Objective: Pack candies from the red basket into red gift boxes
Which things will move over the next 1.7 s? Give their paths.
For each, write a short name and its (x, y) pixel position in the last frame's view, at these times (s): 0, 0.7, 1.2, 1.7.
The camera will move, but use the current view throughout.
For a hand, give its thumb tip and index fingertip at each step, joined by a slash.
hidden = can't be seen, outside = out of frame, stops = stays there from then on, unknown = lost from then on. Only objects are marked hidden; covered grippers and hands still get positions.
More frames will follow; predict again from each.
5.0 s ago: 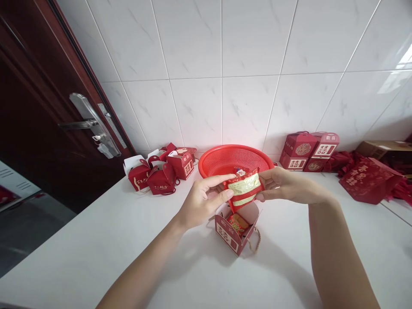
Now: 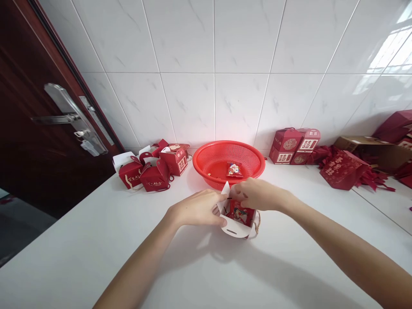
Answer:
red gift box with rope handles: (238, 219) (237, 212) stops
right hand: (246, 203)/(242, 205) (247, 201)/(243, 187) (246, 199)/(244, 182) (252, 194)/(250, 197)

